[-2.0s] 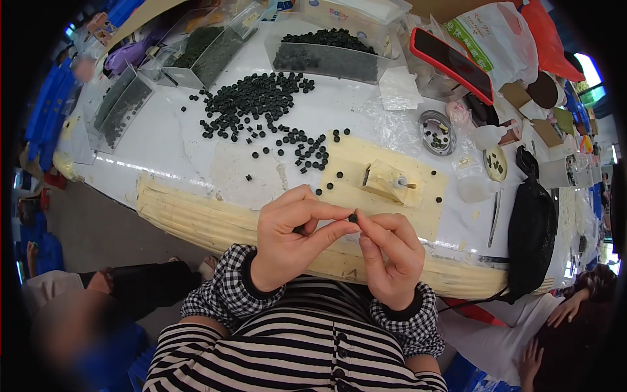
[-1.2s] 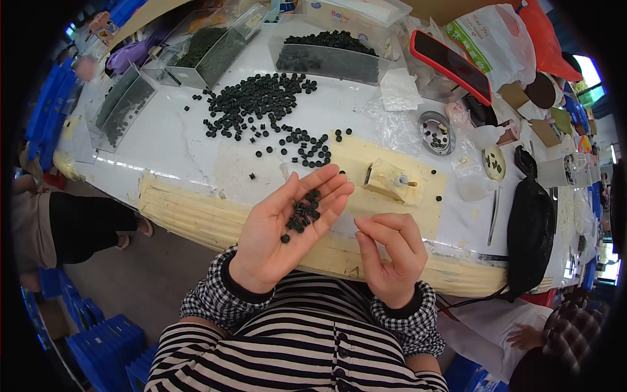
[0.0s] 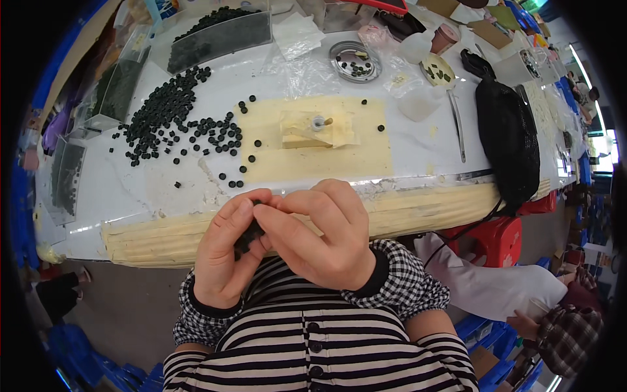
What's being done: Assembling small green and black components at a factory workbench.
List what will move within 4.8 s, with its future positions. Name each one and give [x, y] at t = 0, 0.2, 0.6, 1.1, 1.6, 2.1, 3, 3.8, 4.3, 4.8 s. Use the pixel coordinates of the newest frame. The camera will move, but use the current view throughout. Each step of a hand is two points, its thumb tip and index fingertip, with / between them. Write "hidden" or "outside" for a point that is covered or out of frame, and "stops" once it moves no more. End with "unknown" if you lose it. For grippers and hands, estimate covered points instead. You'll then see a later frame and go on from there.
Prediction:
handful of small black components: [247, 237] [221, 228] [195, 237] [198, 250] [209, 253] [226, 262] [237, 241] [241, 189] [243, 185] hidden
small black round component: [257, 203] [227, 197] [196, 209] [197, 222] [215, 216] [235, 226] [261, 198] [277, 171] [277, 168] [281, 185]
needle applicator with tan handle: [327, 122] [327, 122] [327, 122] [327, 122] [327, 122] [327, 122] [327, 122] [327, 122] [332, 125] [319, 163]
left hand: [237, 202]/[261, 193] [209, 200]/[230, 185] [181, 210]/[196, 190] [182, 224]/[198, 202] [195, 219]/[217, 202] [215, 226]/[241, 216] [244, 201]/[270, 184] [263, 177]/[279, 155] [266, 172]/[279, 155] [263, 170]/[288, 186]
right hand: [278, 228]/[274, 211] [291, 234]/[291, 226] [555, 226]/[555, 204] [570, 283]/[575, 261] [562, 270]/[565, 246] [416, 238]/[414, 235] [365, 289]/[354, 273] [358, 139]/[356, 120] [342, 135]/[340, 115] [319, 162]/[324, 149]

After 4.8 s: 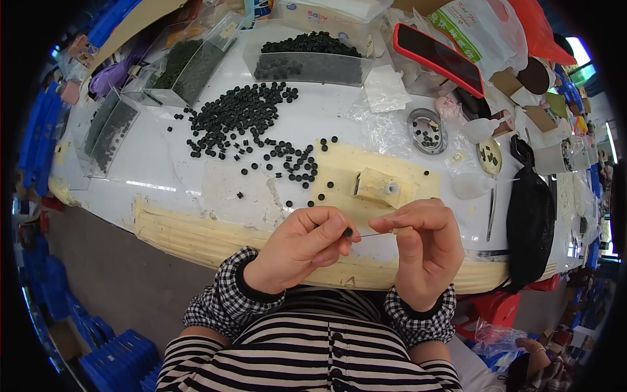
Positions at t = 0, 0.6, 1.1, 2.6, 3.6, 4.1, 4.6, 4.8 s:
handful of small black components: hidden hidden hidden [293, 219] [299, 228] [304, 244] [297, 237] [295, 238]
small black round component: [348, 232] [349, 233] [343, 232] [323, 216] [336, 226] [356, 220] stops
needle applicator with tan handle: [395, 231] [386, 227] [419, 189] [399, 181] stops
left hand: [336, 215]/[353, 234] [337, 216]/[354, 235] [332, 216]/[350, 236] [309, 208]/[328, 208] [327, 229]/[340, 221] [349, 233]/[354, 209] [345, 229]/[348, 209] [344, 228]/[350, 210]
right hand: [394, 229]/[400, 220] [384, 227]/[387, 218] [420, 190]/[427, 189] outside [364, 309]/[366, 290] [360, 243]/[361, 219] stops

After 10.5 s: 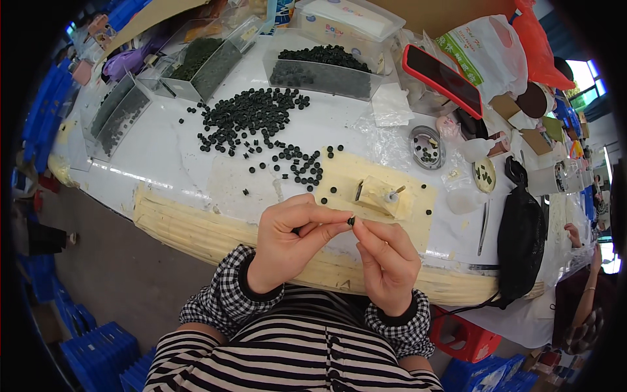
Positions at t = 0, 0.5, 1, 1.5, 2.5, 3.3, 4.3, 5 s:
handful of small black components: [296, 230] [297, 234] [297, 232] [296, 231] [297, 230] [300, 240] [296, 221] [325, 255]
small black round component: [351, 220] [352, 223] [351, 221] [350, 223] [351, 228] [354, 230] hidden [277, 197]
small black round component: hidden hidden hidden hidden hidden hidden [318, 212] [357, 231]
left hand: [340, 228]/[348, 214] [341, 229]/[348, 214] [340, 228]/[348, 213] [341, 231]/[348, 213] [345, 235]/[342, 223] [344, 234]/[347, 221] [284, 184]/[324, 175] [339, 224]/[359, 225]

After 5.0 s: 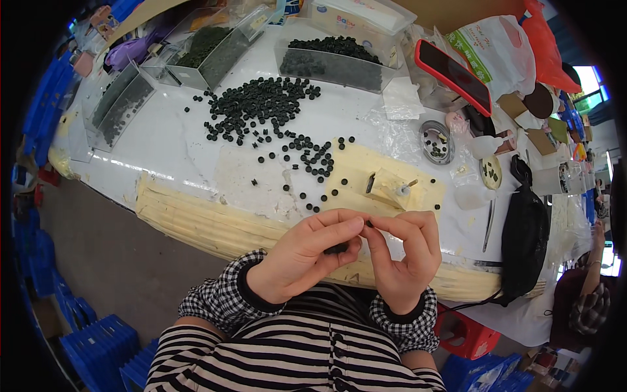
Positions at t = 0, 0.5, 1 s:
handful of small black components: [336, 248] [322, 219] hidden
small black round component: [368, 223] [359, 215] [357, 210]
left hand: [350, 217]/[370, 218] [346, 216]/[361, 206] [341, 209]/[358, 197]
right hand: [369, 229]/[377, 217] [387, 226]/[391, 211] [418, 190]/[425, 176]

